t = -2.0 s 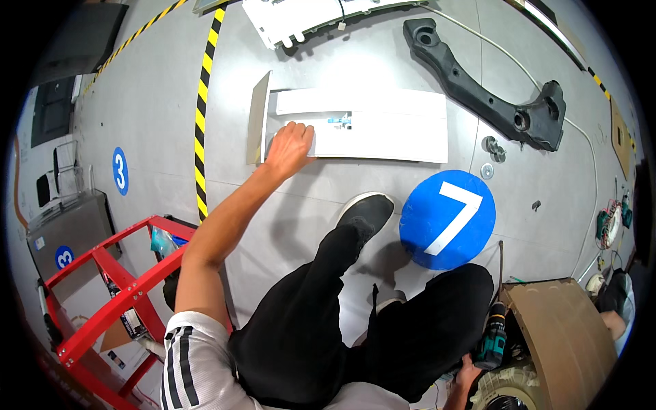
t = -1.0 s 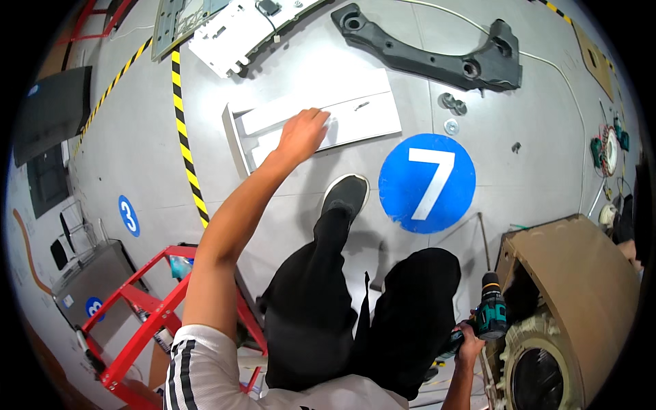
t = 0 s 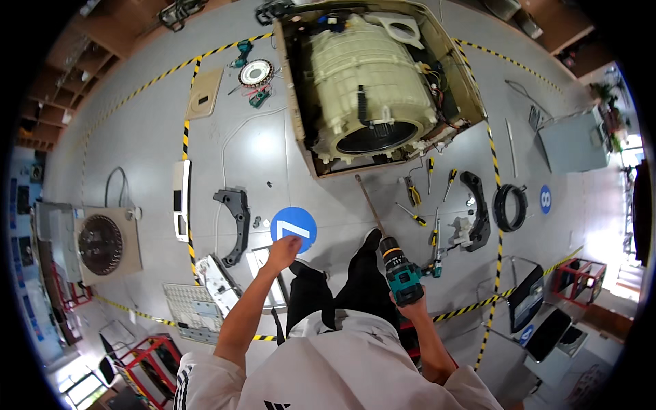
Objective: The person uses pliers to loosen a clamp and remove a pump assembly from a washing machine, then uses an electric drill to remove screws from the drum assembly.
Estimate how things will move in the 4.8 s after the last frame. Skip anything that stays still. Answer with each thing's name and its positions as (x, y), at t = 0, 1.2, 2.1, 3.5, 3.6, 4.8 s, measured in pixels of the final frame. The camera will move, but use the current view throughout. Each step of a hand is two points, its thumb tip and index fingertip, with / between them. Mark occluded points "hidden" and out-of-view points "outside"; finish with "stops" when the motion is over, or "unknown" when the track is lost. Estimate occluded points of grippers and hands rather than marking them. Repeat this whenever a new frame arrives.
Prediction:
teal cordless drill with long socket bit: (401, 273) (450, 174) (449, 170) (436, 180) (438, 179) (440, 176)
left hand: (301, 242)/(299, 240) (439, 117)/(441, 123) (436, 113)/(437, 122) (440, 193)/(440, 166) (448, 193)/(443, 169) (453, 187)/(448, 167)
right hand: (390, 296)/(394, 290) (434, 174)/(431, 171) (430, 183)/(423, 179) (433, 181)/(431, 179) (433, 179)/(432, 177) (435, 178)/(436, 173)

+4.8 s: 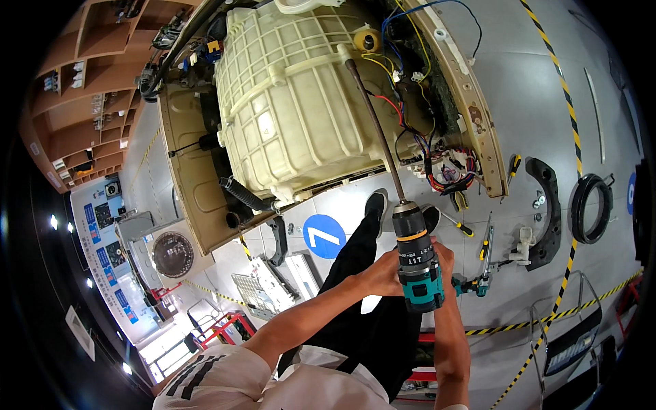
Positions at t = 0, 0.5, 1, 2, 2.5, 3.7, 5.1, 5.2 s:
teal cordless drill with long socket bit: (417, 261) (416, 261) (416, 261) (414, 264) (414, 266) (416, 271) (412, 333) (412, 331)
left hand: (423, 294)/(434, 246) (420, 295)/(431, 250) (416, 298)/(428, 251) (417, 298)/(429, 251) (418, 298)/(431, 256) (420, 302)/(432, 262) (351, 72)/(353, 65) (349, 74)/(352, 68)
right hand: (415, 255)/(418, 248) (411, 258)/(415, 252) (406, 258)/(411, 252) (411, 261)/(415, 251) (412, 262)/(416, 252) (414, 269)/(418, 254) (405, 325)/(409, 312) (405, 327)/(410, 312)

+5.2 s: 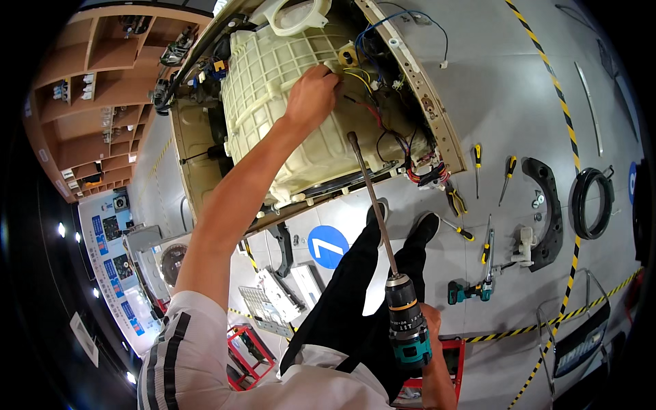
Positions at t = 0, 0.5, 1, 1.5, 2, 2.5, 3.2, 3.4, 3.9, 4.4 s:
teal cordless drill with long socket bit: (407, 326) (413, 317) (412, 311) (410, 309) (408, 310) (408, 308) (409, 307) (407, 306) (410, 304) (412, 303)
left hand: (338, 86)/(340, 80) (337, 86)/(341, 82) (332, 86)/(338, 82) (332, 84)/(339, 81) (325, 81)/(343, 80) stops
right hand: (400, 322)/(404, 307) (408, 311)/(411, 303) (404, 307)/(408, 297) (408, 300)/(409, 308) (402, 308)/(405, 292) (402, 304)/(405, 294) (409, 296)/(407, 302) (407, 298)/(408, 302) (406, 301)/(408, 288) (408, 296)/(408, 288)

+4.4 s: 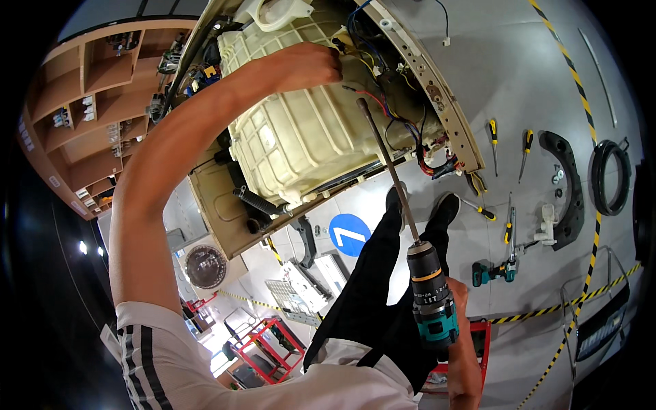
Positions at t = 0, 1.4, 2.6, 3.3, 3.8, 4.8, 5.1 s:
teal cordless drill with long socket bit: (433, 297) (433, 296) (436, 315) (222, 289) (289, 286) (307, 318) (305, 338)
metal drum screw: hidden (345, 80) (271, 241) (330, 308) (342, 288) hidden hidden
left hand: (320, 77)/(336, 73) (322, 80)/(335, 74) (272, 249)/(275, 238) (327, 308)/(332, 306) (342, 290)/(342, 287) (331, 286)/(341, 290) (272, 311)/(286, 299)
right hand: (428, 291)/(428, 282) (433, 286)/(432, 281) (425, 307)/(429, 304) (249, 296)/(240, 273) (301, 309)/(307, 293) (308, 333)/(313, 322) (317, 349)/(318, 338)

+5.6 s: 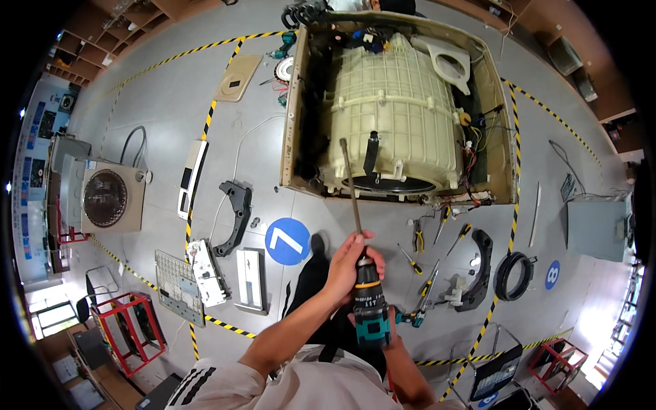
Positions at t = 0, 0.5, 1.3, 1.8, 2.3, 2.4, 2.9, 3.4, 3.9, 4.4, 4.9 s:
teal cordless drill with long socket bit: (370, 305) (387, 257) (374, 246) (377, 244) (371, 260) (376, 250) (376, 247) (376, 246) (377, 247) (377, 245) (375, 240)
left hand: (361, 235)/(373, 237) (392, 183)/(401, 190) (380, 178)/(389, 185) (383, 173)/(391, 184) (360, 233)/(372, 219) (363, 269)/(374, 231) (383, 272)/(387, 237) stops
right hand: (380, 302)/(361, 304) (387, 261)/(377, 264) (373, 245)/(365, 253) (375, 244)/(369, 249) (373, 248)/(364, 254) (376, 245)/(367, 251) (370, 242)/(363, 245) (375, 245)/(367, 251) (374, 243)/(369, 244) stops

